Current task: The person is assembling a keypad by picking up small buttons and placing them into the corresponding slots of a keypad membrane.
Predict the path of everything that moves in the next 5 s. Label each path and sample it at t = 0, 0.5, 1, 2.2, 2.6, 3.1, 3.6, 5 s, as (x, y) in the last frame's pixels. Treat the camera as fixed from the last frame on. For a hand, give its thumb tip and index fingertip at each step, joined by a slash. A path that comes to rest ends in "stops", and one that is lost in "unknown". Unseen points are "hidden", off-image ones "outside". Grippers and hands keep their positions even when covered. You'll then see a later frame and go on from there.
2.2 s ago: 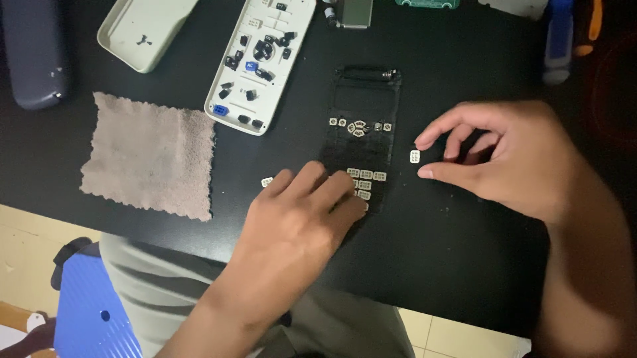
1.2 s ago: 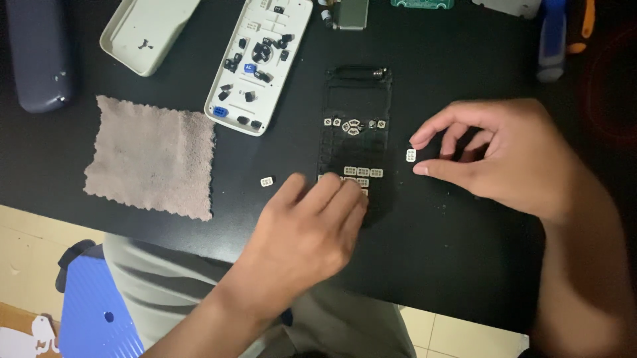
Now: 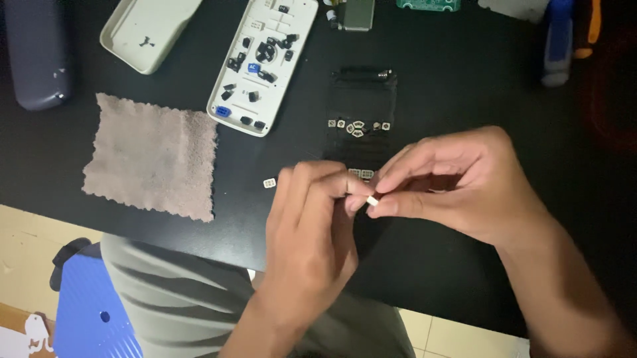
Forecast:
black calculator keypad frame: (359, 139) (359, 139) (359, 139) (359, 139) (359, 139) (359, 139) (367, 141) (346, 146)
left hand: (346, 190)/(365, 188) (301, 208)/(305, 199) (299, 204)/(307, 202) (304, 205)/(311, 198) (329, 215)/(330, 200) (341, 199)/(329, 204) (313, 201)/(316, 201) (331, 199)/(332, 207)
right hand: (375, 214)/(380, 191) (368, 208)/(373, 187) (366, 218)/(369, 191) (364, 207)/(374, 193) (384, 162)/(396, 156) (413, 172)/(412, 141) (411, 162)/(408, 147) (415, 147)/(403, 144)

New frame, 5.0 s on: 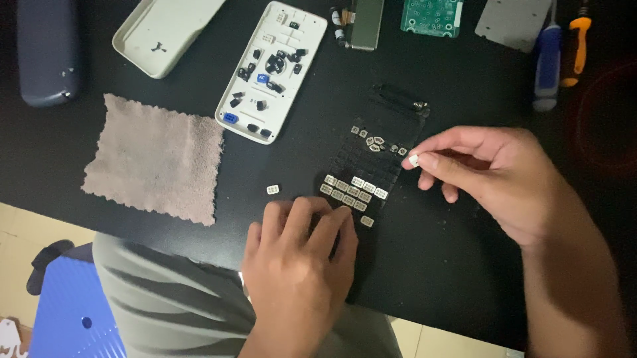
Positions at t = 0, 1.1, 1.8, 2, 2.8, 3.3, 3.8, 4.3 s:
small white button: (414, 160) (361, 215) (354, 229) stops
small white button: (273, 189) (273, 189) (273, 189) (273, 189) (291, 210) (313, 223) (341, 233) (340, 233)
left hand: (342, 209)/(343, 218) (341, 230)/(332, 204) (279, 214)/(234, 172) (274, 202)/(233, 162) (274, 215)/(265, 187) (300, 238)/(304, 224) (318, 251)/(339, 234) (328, 249)/(325, 226)
right hand: (421, 163)/(409, 159) (364, 217)/(370, 208) (369, 239)/(408, 159) (357, 225)/(392, 134) (349, 236)/(379, 147) (348, 236)/(377, 151) stops

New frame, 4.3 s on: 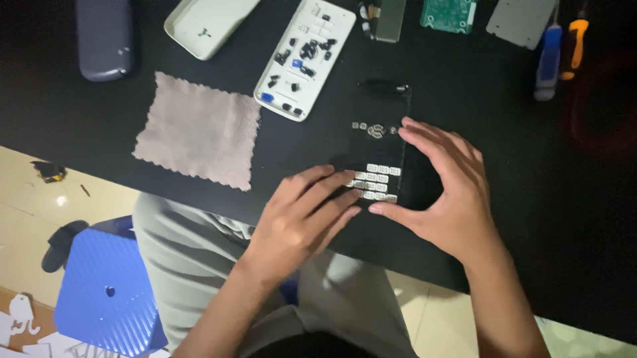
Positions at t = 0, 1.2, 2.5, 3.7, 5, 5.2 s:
small white button: hidden hidden (333, 96) (374, 240) (305, 186) (306, 186)
small white button: hidden hidden hidden (397, 237) (399, 215) (409, 211)
left hand: (357, 211)/(355, 191) (292, 27)/(310, 11) (329, 101)/(332, 101) (381, 243)/(363, 235) (301, 196)/(286, 157) (303, 191)/(293, 163)
right hand: (372, 203)/(400, 132) (374, 211)/(402, 130) (394, 192)/(417, 134) (419, 286)/(399, 236) (403, 219)/(410, 202) (414, 214)/(417, 205)

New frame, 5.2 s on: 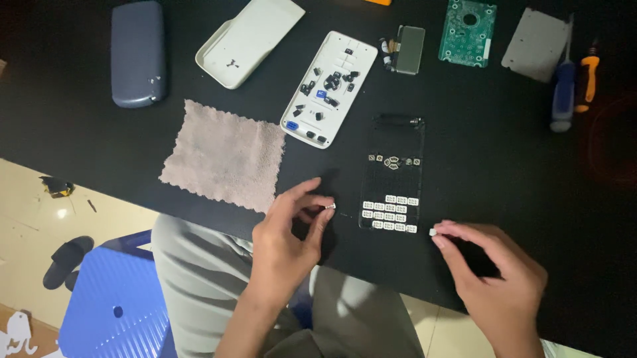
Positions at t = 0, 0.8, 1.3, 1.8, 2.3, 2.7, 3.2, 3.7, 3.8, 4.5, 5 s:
small white button: (330, 206) (302, 178) (305, 183) (324, 196) (330, 209) (357, 226) (427, 264) (444, 264) (444, 259) (417, 218) (414, 218)
small white button: (433, 232) (448, 226) (445, 225) (449, 226) (449, 225) (450, 226) (452, 225) hidden hidden hidden hidden
left hand: (327, 211)/(319, 184) (296, 189)/(285, 181) (300, 193)/(288, 187) (319, 206)/(304, 196) (335, 220)/(333, 190) (351, 228)/(355, 218) (393, 274)/(408, 270) (432, 261)/(429, 264) (430, 261)/(429, 261) (406, 232)/(397, 216) (410, 233)/(414, 214)
right hand: (438, 235)/(441, 226) (446, 230)/(453, 218) (442, 231)/(453, 218) (443, 229)/(452, 219) (447, 226)/(450, 219) (446, 226)/(449, 221) (444, 228)/(448, 224) (423, 272)/(432, 257) (431, 264)/(431, 255) (423, 220)/(419, 212) (438, 220)/(440, 216)

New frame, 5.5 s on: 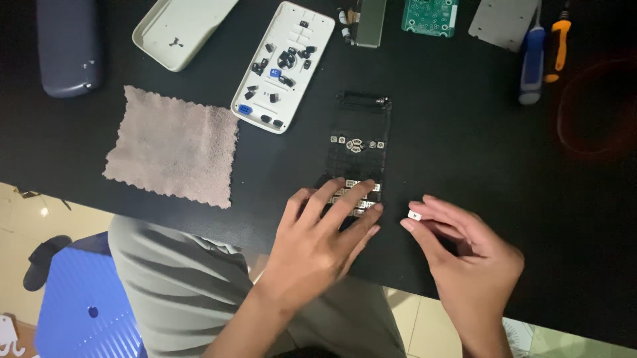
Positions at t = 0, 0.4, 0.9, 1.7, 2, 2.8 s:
black calculator keypad frame: (357, 155) (357, 155) (357, 155) (361, 158) (365, 164) (366, 177)
small white button: (414, 215) (391, 202) (370, 195) (362, 207) stops
left hand: (376, 223)/(377, 208) (375, 222)/(348, 174) (380, 225)/(341, 171) (365, 223)/(341, 167) (355, 226)/(332, 176) (353, 249)/(316, 195)
right hand: (406, 221)/(425, 199) (396, 198)/(397, 197) (378, 189)/(373, 188) (398, 167)/(406, 148) (404, 137)/(417, 105) (378, 180)/(411, 115)

